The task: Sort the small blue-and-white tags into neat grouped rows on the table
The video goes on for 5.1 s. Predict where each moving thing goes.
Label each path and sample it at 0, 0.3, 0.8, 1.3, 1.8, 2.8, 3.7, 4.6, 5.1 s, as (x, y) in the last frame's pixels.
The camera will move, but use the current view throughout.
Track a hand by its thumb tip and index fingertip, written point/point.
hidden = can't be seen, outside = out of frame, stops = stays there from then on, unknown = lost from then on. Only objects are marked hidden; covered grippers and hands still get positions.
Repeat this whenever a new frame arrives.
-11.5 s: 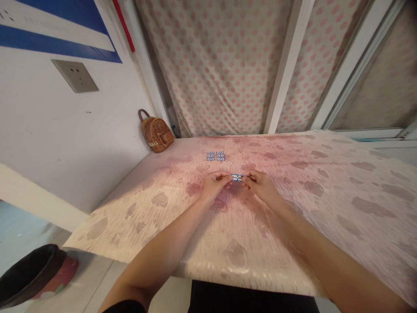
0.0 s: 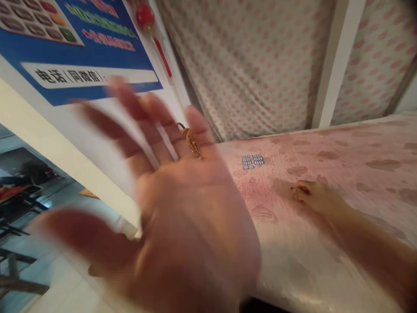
pile of small blue-and-white tags: (253, 161) (253, 161) (253, 161) (253, 161) (255, 158) (272, 172) (269, 183) (272, 195) (273, 196)

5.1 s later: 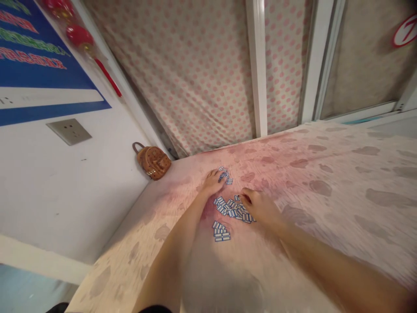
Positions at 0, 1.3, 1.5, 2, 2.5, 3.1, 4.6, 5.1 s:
pile of small blue-and-white tags: (231, 207) (228, 208) (233, 209) (228, 205) (229, 210) (242, 207) (234, 201) (236, 203)
left hand: (225, 177)/(225, 172) (228, 186)/(230, 178) (234, 202)/(235, 191) (225, 171)/(223, 168) (232, 189)/(235, 182) (247, 209)/(240, 193) (258, 237)/(251, 209) (237, 215)/(229, 199)
right hand: (242, 196)/(242, 203) (241, 195)/(241, 202) (243, 193)/(242, 200) (244, 193)/(243, 200) (239, 197)/(240, 205) (250, 182)/(246, 185) stops

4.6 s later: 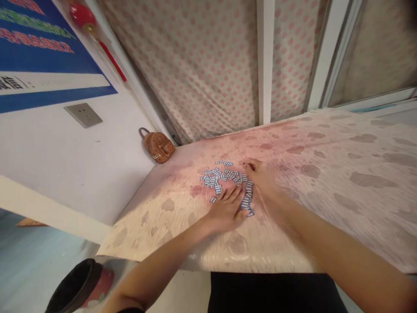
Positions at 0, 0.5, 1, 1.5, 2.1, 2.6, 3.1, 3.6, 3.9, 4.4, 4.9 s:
pile of small blue-and-white tags: (230, 180) (232, 182) (235, 186) (232, 184) (232, 190) (231, 191) (231, 191) (229, 189) (231, 189) (230, 181) (232, 184)
left hand: (247, 208)/(245, 188) (232, 192)/(227, 180) (236, 192)/(232, 178) (235, 185)/(230, 174) (230, 177)/(225, 168) (231, 171)/(231, 166) (232, 169)/(231, 163) (219, 169)/(221, 166) (223, 185)/(220, 176) (247, 195)/(242, 181) (239, 185)/(235, 174)

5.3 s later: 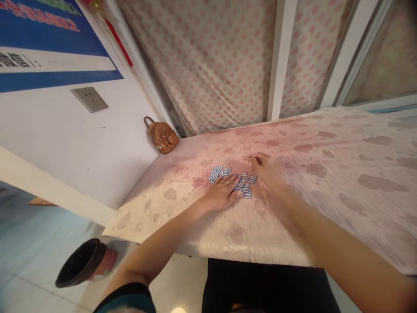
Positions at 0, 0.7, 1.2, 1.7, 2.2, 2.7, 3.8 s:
left hand: (242, 191)/(242, 178) (232, 198)/(229, 181) (248, 203)/(242, 183) (244, 228)/(233, 201) (224, 181)/(214, 171) (251, 202)/(244, 181) (210, 155)/(206, 148)

